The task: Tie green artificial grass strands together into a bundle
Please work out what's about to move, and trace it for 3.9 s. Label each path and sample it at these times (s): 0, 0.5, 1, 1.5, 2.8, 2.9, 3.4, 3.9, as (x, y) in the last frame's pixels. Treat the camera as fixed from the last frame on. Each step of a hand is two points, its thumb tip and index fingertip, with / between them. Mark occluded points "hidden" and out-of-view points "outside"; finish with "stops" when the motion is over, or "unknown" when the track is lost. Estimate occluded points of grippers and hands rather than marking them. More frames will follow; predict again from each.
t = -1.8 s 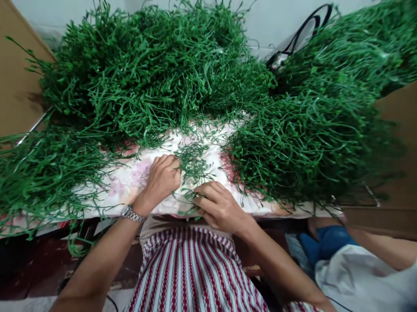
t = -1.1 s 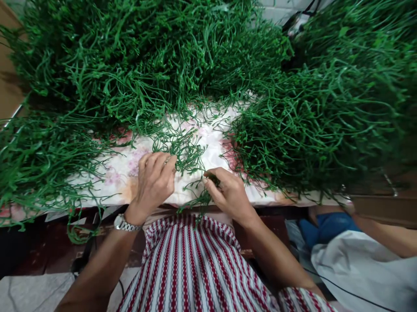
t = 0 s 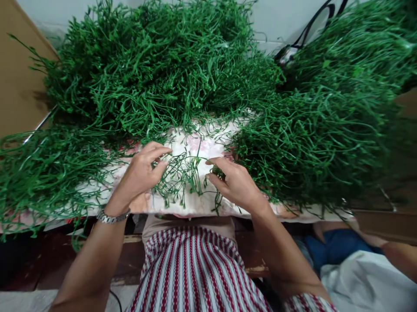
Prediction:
small bunch of green artificial grass strands: (192, 172) (208, 171) (202, 166) (212, 162) (203, 182) (203, 182) (199, 189) (201, 195)
left hand: (166, 160)/(174, 154) (201, 167)/(211, 161) (181, 156)/(186, 160) (199, 160)/(206, 151) (198, 175)/(200, 181) (199, 176)/(201, 181) (196, 182)/(194, 192) (194, 192)/(192, 201)
right hand: (210, 173)/(205, 164) (208, 174)/(207, 165) (214, 182)/(220, 178) (225, 171)/(224, 170) (205, 178)/(202, 176) (204, 179)/(202, 176) (207, 185)/(200, 185) (210, 184)/(210, 192)

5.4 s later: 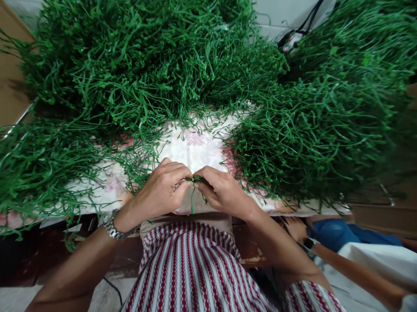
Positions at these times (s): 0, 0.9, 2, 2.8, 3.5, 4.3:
small bunch of green artificial grass strands: (195, 181) (188, 201) (195, 192) (201, 199) (235, 178) (198, 173)
left hand: (189, 180)/(191, 184) (180, 193)/(179, 202) (185, 188)/(186, 193) (180, 197)/(184, 206) (192, 173)/(196, 174) (187, 165)/(193, 159)
right hand: (198, 183)/(196, 183) (193, 193)/(193, 199) (203, 185)/(201, 189) (196, 209)/(204, 213) (222, 179)/(217, 182) (190, 171)/(189, 173)

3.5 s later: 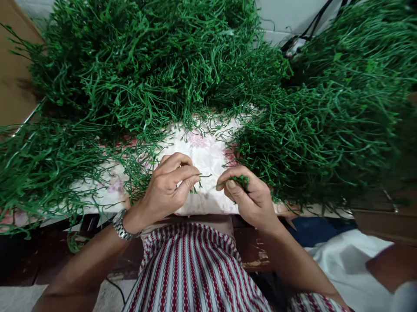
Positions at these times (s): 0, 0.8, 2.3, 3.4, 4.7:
small bunch of green artificial grass strands: (240, 182) (202, 176) (195, 185) (207, 218) (195, 188)
left hand: (197, 176)/(200, 177) (192, 168)/(198, 162) (181, 180)/(184, 185) (183, 212)/(182, 228) (184, 191)/(193, 190)
right hand: (227, 183)/(221, 185) (194, 174)/(192, 176) (189, 193)/(189, 177) (201, 221)/(215, 224) (188, 195)/(188, 193)

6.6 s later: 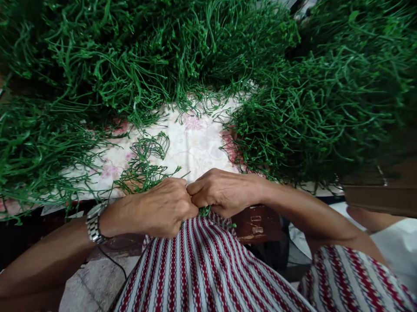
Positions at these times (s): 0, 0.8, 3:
small bunch of green artificial grass strands: (205, 211) (198, 169) hidden
left hand: (180, 210)/(174, 222) (181, 171)/(188, 173) (177, 182)/(178, 192)
right hand: (207, 203)/(210, 210) (187, 178)/(185, 173) unknown

